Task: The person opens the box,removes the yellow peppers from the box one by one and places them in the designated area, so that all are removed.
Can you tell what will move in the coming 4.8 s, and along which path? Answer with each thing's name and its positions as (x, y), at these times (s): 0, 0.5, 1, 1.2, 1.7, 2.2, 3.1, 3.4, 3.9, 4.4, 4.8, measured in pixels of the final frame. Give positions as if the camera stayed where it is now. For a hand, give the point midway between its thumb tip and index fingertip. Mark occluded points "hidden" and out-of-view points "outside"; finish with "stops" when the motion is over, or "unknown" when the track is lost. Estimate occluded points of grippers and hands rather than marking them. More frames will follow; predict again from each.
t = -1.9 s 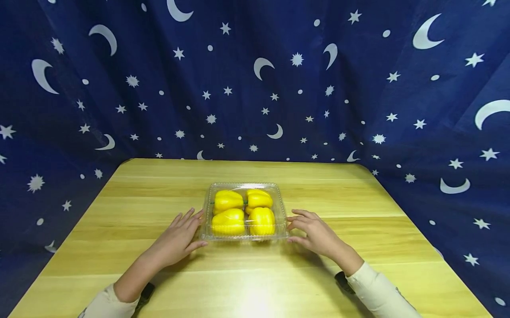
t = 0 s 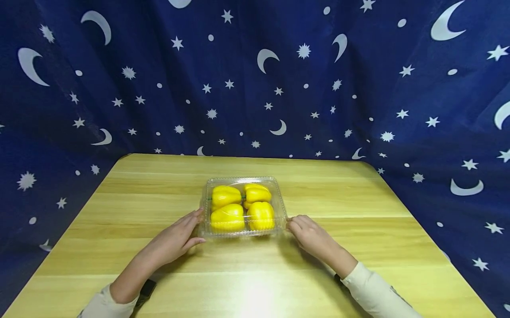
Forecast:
right hand: (293, 230) (294, 221) (295, 221) (296, 221) (294, 219) (290, 219) (290, 231) (290, 231) (290, 234) (288, 225) (287, 226)

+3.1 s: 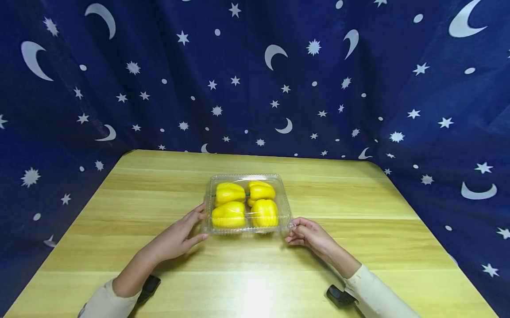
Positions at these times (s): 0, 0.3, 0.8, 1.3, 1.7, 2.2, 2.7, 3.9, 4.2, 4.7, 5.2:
clear plastic clamshell box: (246, 205) (246, 205) (245, 206) (243, 205) (242, 205) (241, 203) (239, 203) (235, 198) (234, 198) (239, 203) (241, 203)
right hand: (296, 232) (296, 233) (296, 236) (294, 226) (293, 228) (292, 225) (293, 223) (290, 211) (291, 209) (293, 222) (295, 225)

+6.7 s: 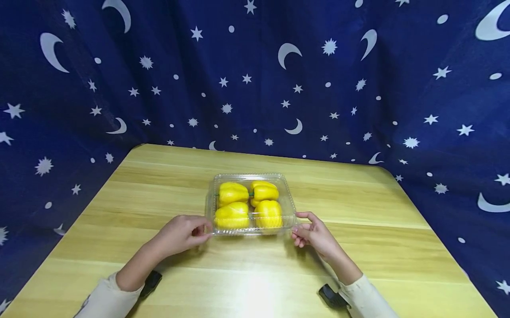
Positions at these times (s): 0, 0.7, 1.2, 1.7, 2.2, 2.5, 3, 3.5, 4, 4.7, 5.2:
left hand: (215, 237) (217, 231) (213, 228) (212, 227) (217, 229) (217, 229) (217, 226) (217, 226) (217, 226) (213, 221) (212, 212)

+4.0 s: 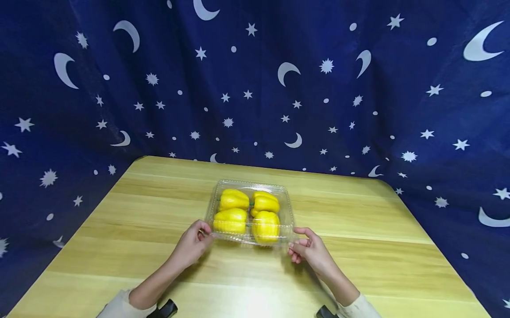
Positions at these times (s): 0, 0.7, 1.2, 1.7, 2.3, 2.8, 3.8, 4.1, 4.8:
left hand: (217, 237) (213, 232) (212, 223) (209, 225) (211, 226) (215, 232) (211, 226) stops

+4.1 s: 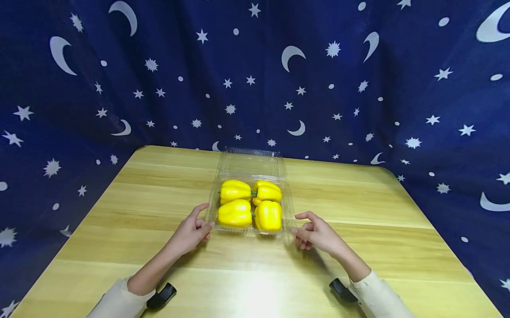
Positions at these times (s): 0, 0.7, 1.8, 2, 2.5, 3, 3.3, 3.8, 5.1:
yellow bell pepper: (269, 192) (269, 192) (267, 192) (267, 191) (266, 192) (267, 192) (268, 191) (269, 191) (282, 182)
right hand: (301, 225) (278, 186) (270, 192) (269, 193) (269, 194) (271, 194) (272, 195) (272, 195) (289, 186)

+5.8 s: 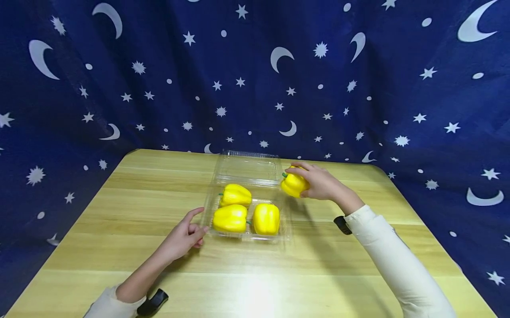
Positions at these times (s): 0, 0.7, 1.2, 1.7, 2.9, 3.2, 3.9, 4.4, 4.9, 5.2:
yellow bell pepper: (295, 183) (313, 197) (310, 197) stops
right hand: (301, 184) (317, 195) (313, 194) (310, 193) (315, 198) (315, 198) (316, 198) (319, 196) (316, 194) (310, 194)

